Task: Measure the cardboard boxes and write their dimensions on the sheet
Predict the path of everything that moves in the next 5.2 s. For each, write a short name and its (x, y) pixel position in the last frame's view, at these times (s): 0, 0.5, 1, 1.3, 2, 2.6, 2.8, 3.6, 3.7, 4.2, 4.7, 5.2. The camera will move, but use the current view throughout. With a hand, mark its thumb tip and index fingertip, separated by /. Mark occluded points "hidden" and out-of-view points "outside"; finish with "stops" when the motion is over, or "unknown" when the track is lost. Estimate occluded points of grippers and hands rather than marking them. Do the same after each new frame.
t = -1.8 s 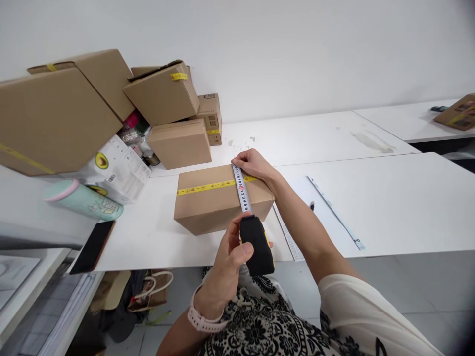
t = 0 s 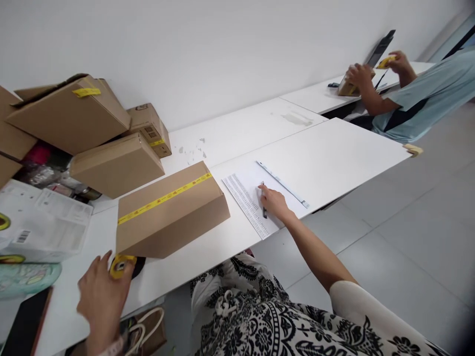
black and clear pen: (264, 205) (278, 194) (269, 181) (272, 188) (268, 190) (266, 187) stops
left hand: (131, 257)/(117, 255) (270, 253)/(272, 223) (262, 239)/(262, 217) (262, 240)/(258, 213) (266, 237)/(256, 210) stops
right hand: (262, 196)/(258, 190) (274, 181)/(269, 191) (252, 192)/(254, 195) (251, 196)/(256, 197) (248, 197)/(253, 198) (249, 198)/(256, 200) stops

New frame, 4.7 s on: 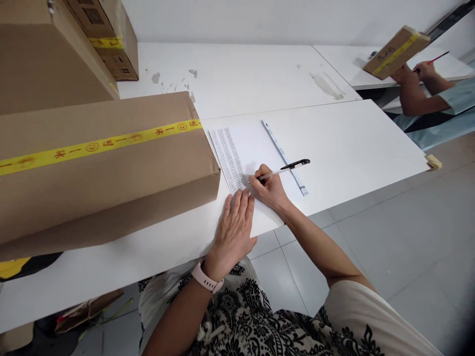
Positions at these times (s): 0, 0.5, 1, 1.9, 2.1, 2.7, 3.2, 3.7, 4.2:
black and clear pen: (282, 170) (282, 170) (282, 170) (283, 169) (283, 168) (282, 169) (283, 168) (294, 174) (275, 180)
right hand: (248, 178)/(258, 182) (249, 178)/(259, 182) (250, 177)/(259, 182) (251, 177)/(260, 182) (251, 177)/(260, 182) (251, 177)/(261, 182) (252, 177)/(261, 182) (258, 165)/(265, 168) (275, 166)/(266, 152)

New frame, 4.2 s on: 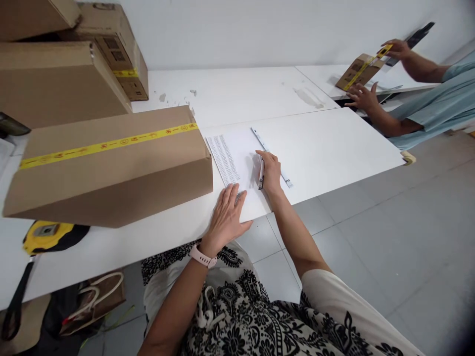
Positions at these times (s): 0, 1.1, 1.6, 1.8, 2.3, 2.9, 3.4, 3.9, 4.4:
cardboard box with yellow tape: (115, 166) (115, 166) (115, 166) (115, 166) (149, 166) (171, 180) (159, 183) stops
yellow and black tape measure: (53, 236) (52, 237) (8, 248) outside outside (23, 192) (44, 157) outside outside
black and clear pen: (261, 173) (249, 168) stops
left hand: (249, 218)/(245, 192) (74, 239)/(12, 236) outside outside outside outside/(17, 161) (6, 114)/(46, 133) outside outside
right hand: (263, 164)/(255, 152) (259, 161)/(255, 156) (262, 160)/(258, 152) (244, 166)/(241, 157) (207, 164)/(218, 132) (226, 127)/(219, 130) (224, 141)/(198, 135) (209, 145)/(192, 146) (205, 145)/(193, 145)

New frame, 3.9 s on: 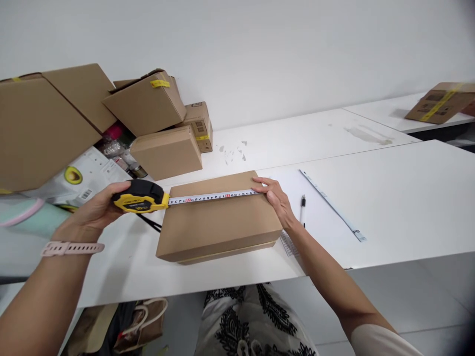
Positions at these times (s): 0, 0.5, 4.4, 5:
cardboard box with yellow tape: (219, 218) (219, 218) (219, 218) (224, 235)
yellow and black tape measure: (141, 198) (128, 209) outside outside
left hand: (128, 180)/(133, 179) (117, 197)/(135, 195) outside/(172, 292) outside/(105, 299)
right hand: (268, 191)/(251, 190) (263, 190)/(252, 189) (291, 177)/(272, 177) (289, 237)/(283, 201)

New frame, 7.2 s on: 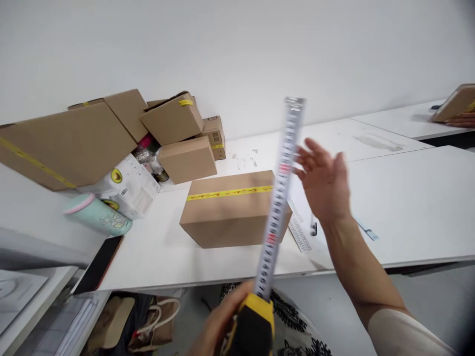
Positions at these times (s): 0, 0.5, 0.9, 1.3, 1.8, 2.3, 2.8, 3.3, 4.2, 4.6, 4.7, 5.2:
cardboard box with yellow tape: (232, 209) (232, 209) (232, 209) (232, 209) (234, 200) (232, 190) stops
yellow and black tape measure: hidden (274, 344) (216, 293) (181, 263) (177, 229) (210, 190) (212, 181) (219, 180) stops
black and clear pen: (314, 227) (314, 227) (314, 227) (314, 227) (314, 227) (314, 227) (312, 202) (321, 204) (328, 200) stops

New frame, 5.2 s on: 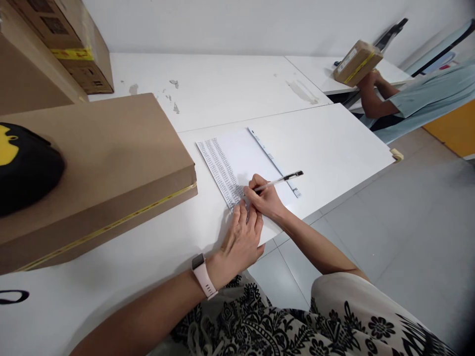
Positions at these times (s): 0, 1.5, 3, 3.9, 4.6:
left hand: (265, 241)/(259, 207) (266, 242)/(258, 208) (266, 242)/(259, 208) (265, 242)/(259, 209) (264, 241)/(263, 222)
right hand: (242, 189)/(254, 194) (245, 188)/(256, 192) (247, 188)/(257, 192) (247, 185)/(258, 190) (261, 176)/(248, 175)

